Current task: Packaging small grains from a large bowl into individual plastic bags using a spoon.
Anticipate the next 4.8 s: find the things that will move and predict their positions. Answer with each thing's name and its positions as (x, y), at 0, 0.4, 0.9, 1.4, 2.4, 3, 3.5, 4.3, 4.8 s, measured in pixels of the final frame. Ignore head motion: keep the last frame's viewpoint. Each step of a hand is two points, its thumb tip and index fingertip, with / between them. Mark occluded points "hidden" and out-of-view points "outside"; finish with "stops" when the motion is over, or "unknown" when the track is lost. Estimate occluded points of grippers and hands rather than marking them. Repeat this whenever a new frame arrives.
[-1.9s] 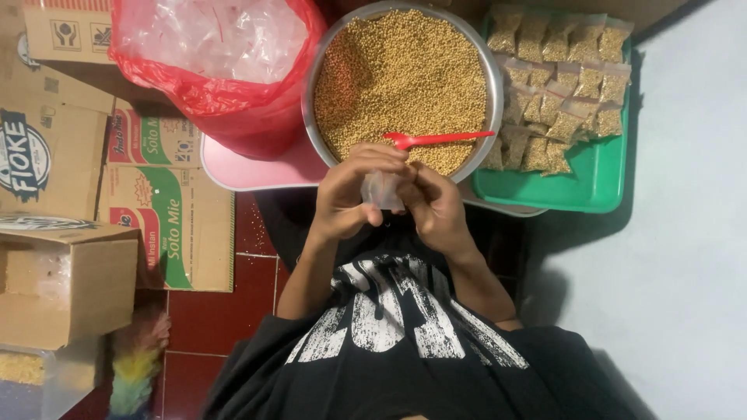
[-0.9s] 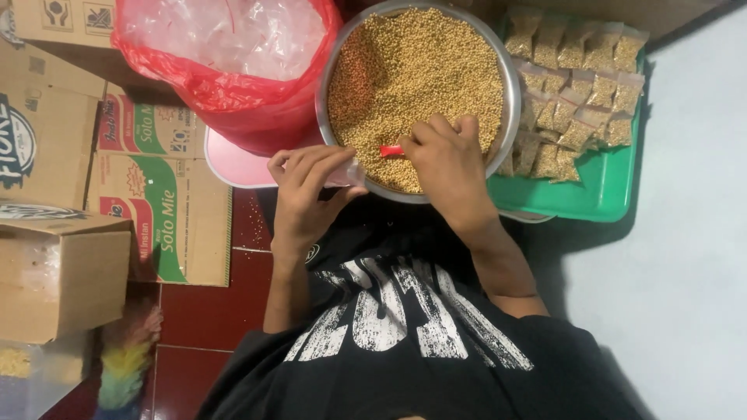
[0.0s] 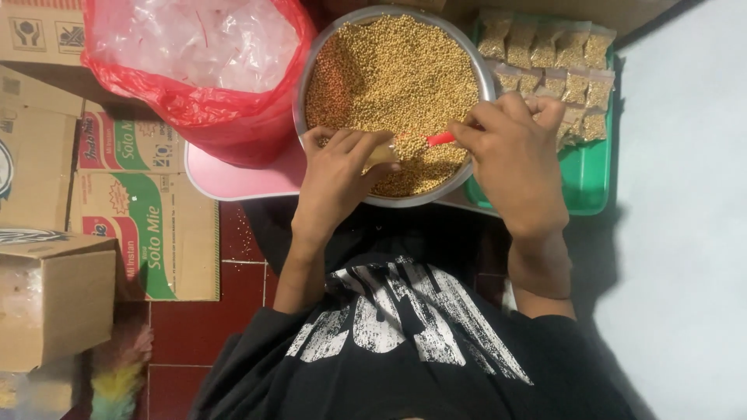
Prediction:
red plastic spoon: (446, 138) (434, 139) (443, 141) (433, 147) (455, 136) (430, 131) stops
small clear plastic bag: (381, 154) (387, 153) (372, 155) (363, 145) (381, 161) (388, 158) (389, 162) stops
left hand: (396, 169)/(392, 135) (401, 171)/(391, 140) (376, 166)/(384, 134) (375, 162)/(362, 128) (396, 175)/(387, 143) (406, 179)/(403, 136) (405, 182)/(406, 143) (399, 168)/(397, 147) (398, 168)/(395, 159)
right hand: (456, 137)/(449, 127) (470, 124)/(453, 131) (464, 134)/(461, 140) (445, 145)/(440, 144) (487, 127)/(471, 130) (428, 155)/(410, 158) (432, 161)/(411, 161) (397, 161)/(403, 158) (395, 167)/(398, 157)

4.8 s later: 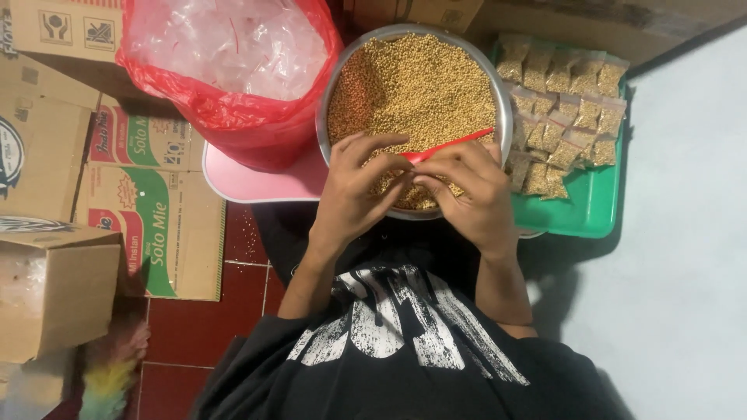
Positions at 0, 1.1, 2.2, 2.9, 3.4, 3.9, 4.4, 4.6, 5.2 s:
small clear plastic bag: (412, 173) (412, 173) (597, 131) (594, 104) (563, 98) (554, 103) stops
left hand: (414, 178)/(412, 169) (400, 169)/(393, 169) (314, 187)/(323, 180) (303, 186)/(313, 181) (299, 187)/(309, 182) (232, 99)/(225, 89) (223, 56)/(168, 5) (212, 53)/outside (406, 161)/(445, 142)
right hand: (413, 177)/(416, 167) (423, 195)/(422, 156) (587, 138)/(608, 130) (591, 105)/(604, 90) (562, 103)/(559, 87) (567, 102)/(565, 86) (538, 165)/(542, 160) (535, 170)/(539, 165) (443, 159)/(439, 148)

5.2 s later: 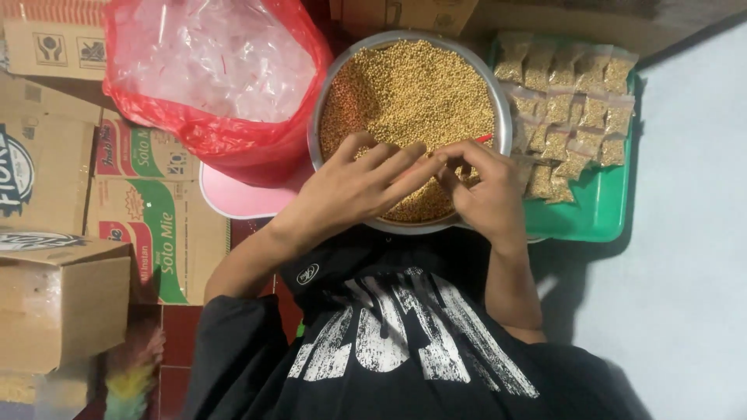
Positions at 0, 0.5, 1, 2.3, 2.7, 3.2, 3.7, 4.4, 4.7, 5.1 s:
red plastic spoon: (481, 140) (481, 140) (426, 158) (453, 134) (445, 127) (438, 143) (463, 138) (453, 144) (432, 141) (433, 138)
small clear plastic bag: (439, 163) (418, 163) (394, 162) (387, 151) (387, 154) (390, 150) (392, 155) (388, 146) (379, 138) (395, 154)
left hand: (400, 172)/(439, 155) (423, 166)/(411, 136) (402, 180)/(400, 140) (395, 162)/(392, 134) (395, 164)/(392, 136) (394, 164)/(388, 132) (397, 168)/(391, 141) (392, 160)/(389, 133) (381, 160)/(385, 124) (404, 168)/(408, 129)
right hand: (439, 168)/(434, 158) (425, 164)/(426, 165) (441, 164)/(435, 154) (463, 136)/(466, 127) (455, 116)/(451, 133) (445, 131)/(453, 138) (478, 137)/(472, 132) (463, 142)/(461, 137) (431, 156)/(418, 143) (437, 148)/(403, 153)

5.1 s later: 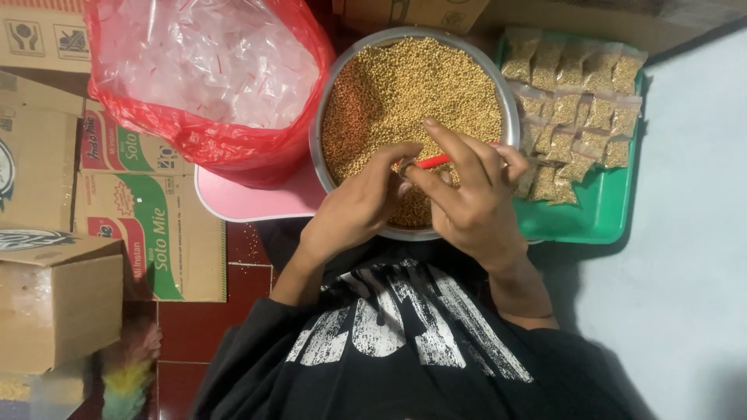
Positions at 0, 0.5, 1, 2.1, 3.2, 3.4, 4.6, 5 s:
small clear plastic bag: (404, 171) (407, 183) (412, 189) (411, 185) (416, 188) (410, 195) (620, 168) (607, 115)
left hand: (413, 185)/(418, 146) (412, 191)/(427, 163) (410, 198)/(426, 169) (409, 177)/(405, 179) (414, 182)/(408, 184) (409, 178)/(402, 182) (334, 209)/(339, 201) (336, 213)/(342, 201)
right hand: (447, 166)/(412, 171) (441, 178)/(420, 182) (421, 197)/(423, 189) (411, 175)/(418, 180) (415, 182)/(424, 190) (412, 179)/(418, 192) (618, 173)/(650, 164) (609, 116)/(623, 99)

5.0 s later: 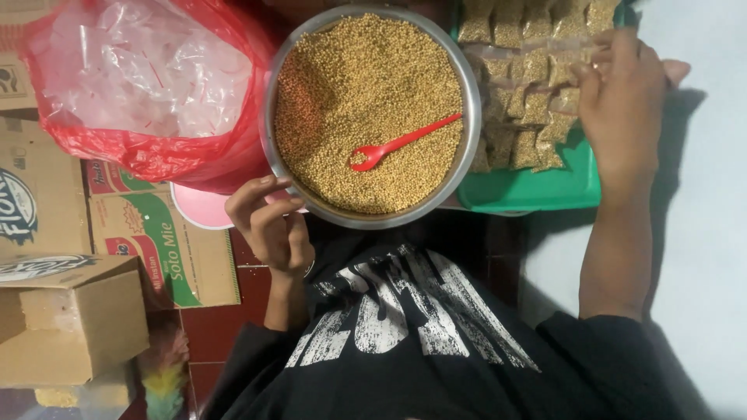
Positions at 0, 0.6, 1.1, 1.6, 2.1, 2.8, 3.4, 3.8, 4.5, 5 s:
red plastic spoon: (406, 139) (406, 139) (406, 139) (406, 139) (406, 139) (406, 139) (404, 142) (359, 163) (421, 148) (429, 137)
small clear plastic bag: (579, 68) (557, 70) stops
small clear plastic bag: hidden hidden (99, 72) (371, 179) (370, 165) (368, 180) (333, 186) (315, 192) (379, 164) (362, 156)
left hand: (290, 214)/(295, 201) (161, 77)/(126, 42) (112, 63)/(83, 45) (366, 180)/(351, 168) (356, 172)/(335, 143) (379, 178)/(366, 157) (349, 199)/(337, 165) (335, 205)/(319, 171) (396, 175)/(380, 144) (381, 170)/(357, 138)
right hand: (585, 68)/(596, 47) (613, 123)/(586, 103) (576, 181)/(555, 170) (379, 182)/(380, 165) (384, 167)/(400, 126) (393, 166)/(395, 124) (410, 137)/(410, 134) (364, 160)/(363, 155) (430, 141)/(430, 137) (459, 102)/(458, 131)

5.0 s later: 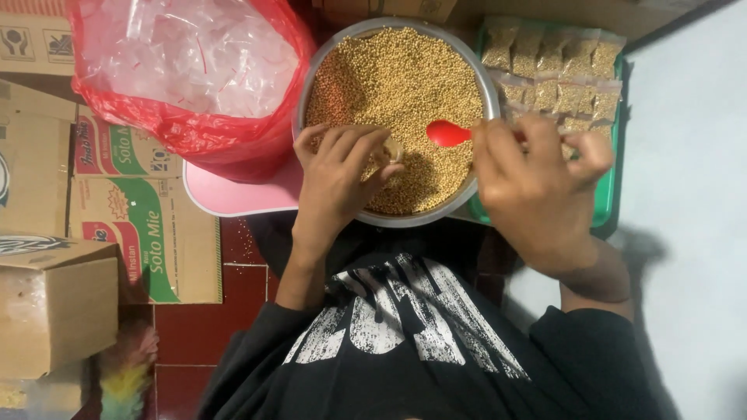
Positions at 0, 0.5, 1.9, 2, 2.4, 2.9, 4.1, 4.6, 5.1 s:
red plastic spoon: (470, 134) (413, 164) (436, 138) stops
small clear plastic bag: (389, 153) (371, 161) (393, 177) (392, 179) (399, 171) (397, 171) (407, 181) (407, 178) (413, 186)
left hand: (404, 168)/(388, 134) (387, 181)/(377, 140) (403, 193)/(413, 163) (398, 193)/(415, 166) (396, 171)/(396, 159) (393, 165)/(391, 164) (403, 186)/(397, 171) (400, 182)/(393, 165) (415, 190)/(408, 179)
right hand: (494, 109)/(491, 134) (425, 161)/(420, 161) (414, 183)/(404, 178) (403, 190)/(401, 179) (403, 172)/(408, 169) (397, 165)/(402, 162) (410, 180)/(410, 182) (407, 177)/(412, 172) (413, 176)/(414, 182)

